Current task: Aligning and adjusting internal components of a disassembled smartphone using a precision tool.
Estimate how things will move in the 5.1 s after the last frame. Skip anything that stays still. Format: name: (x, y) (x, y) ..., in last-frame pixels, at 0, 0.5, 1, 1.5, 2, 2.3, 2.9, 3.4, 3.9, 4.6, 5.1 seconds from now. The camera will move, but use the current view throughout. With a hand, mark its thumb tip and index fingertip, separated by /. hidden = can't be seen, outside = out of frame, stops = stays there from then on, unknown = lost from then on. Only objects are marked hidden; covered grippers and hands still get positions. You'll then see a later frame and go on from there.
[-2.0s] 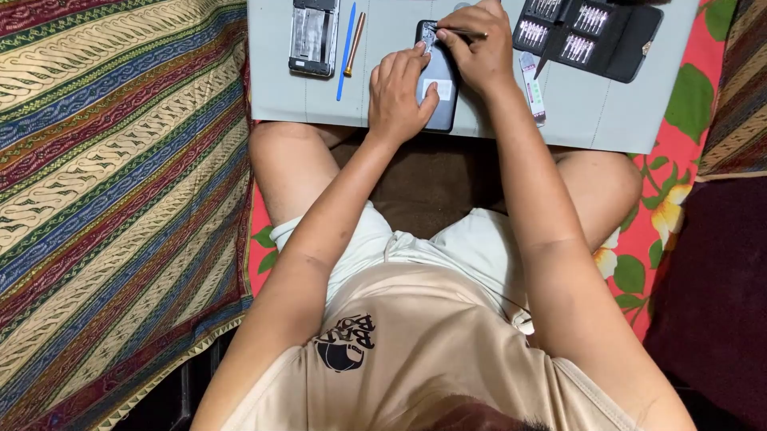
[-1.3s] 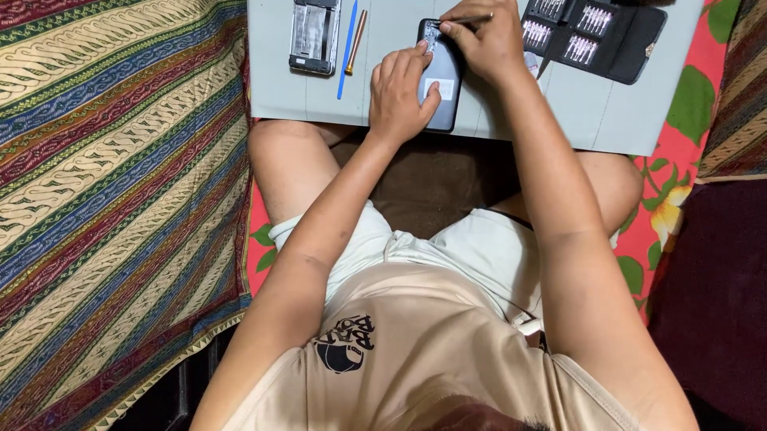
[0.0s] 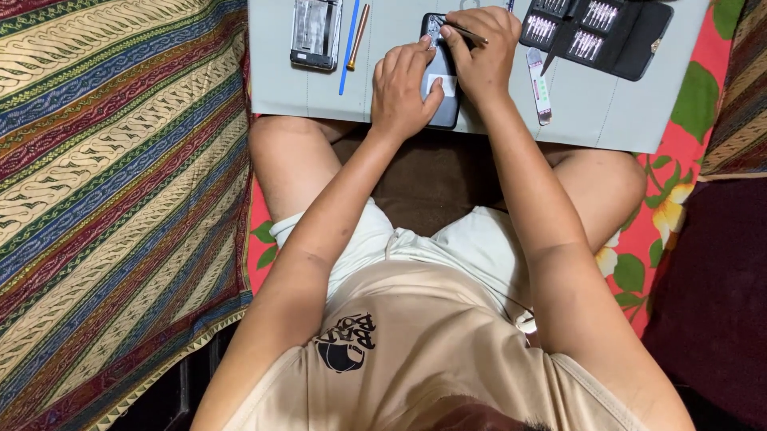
thin metal tweezers: (466, 32) (453, 45) (460, 41) (476, 15) (461, 41) (465, 38) (470, 30) (468, 35) (466, 43) (457, 52) (452, 61)
right hand: (442, 27)/(446, 18) (436, 34)/(438, 24) (443, 31)/(439, 27) (452, 19)/(453, 10) (441, 31)/(442, 25) (443, 29)/(442, 24) (444, 29)/(445, 20) (444, 30)/(443, 25) (447, 37)/(444, 33) (443, 45)/(442, 35) (438, 44)/(441, 30)

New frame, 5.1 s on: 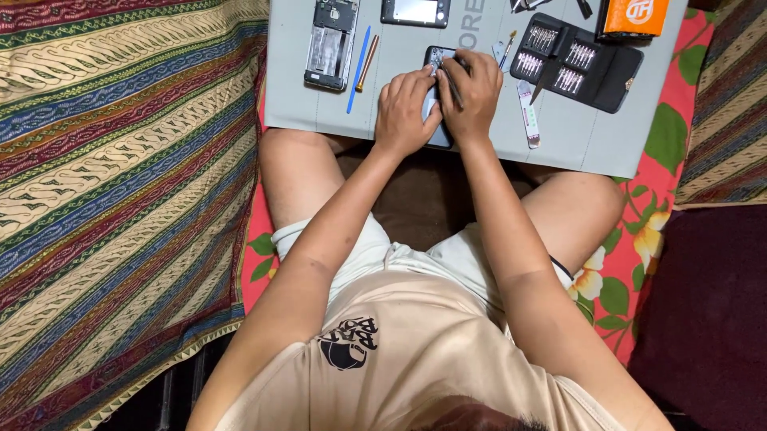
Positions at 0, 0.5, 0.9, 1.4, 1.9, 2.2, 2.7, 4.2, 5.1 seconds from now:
right hand: (441, 71)/(444, 60) (452, 71)/(451, 61) (451, 72)/(452, 63) (449, 76)/(447, 71) (452, 73)/(460, 58) (447, 74)/(450, 64) (446, 75)/(445, 67) stops

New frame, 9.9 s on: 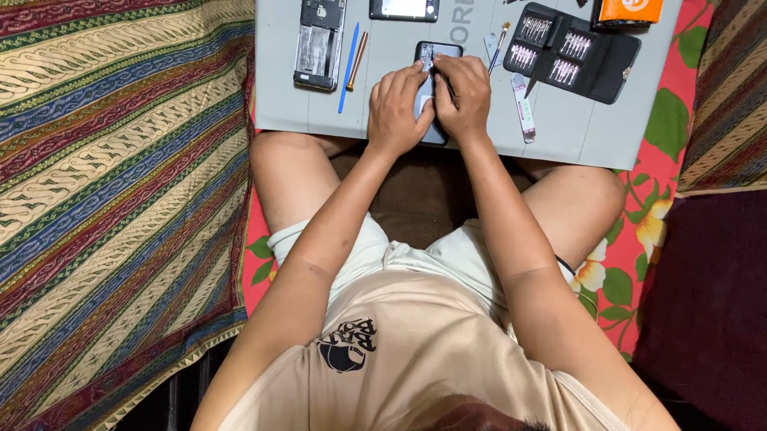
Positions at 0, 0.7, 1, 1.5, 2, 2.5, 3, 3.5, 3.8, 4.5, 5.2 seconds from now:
left hand: (429, 101)/(424, 73) (428, 101)/(412, 54) (429, 101)/(425, 70) (428, 102)/(424, 70) (429, 102)/(424, 69) (428, 103)/(418, 58) (428, 102)/(426, 69) (428, 103)/(427, 68) (426, 104)/(420, 58) (426, 103)/(425, 68) (427, 101)/(419, 59)

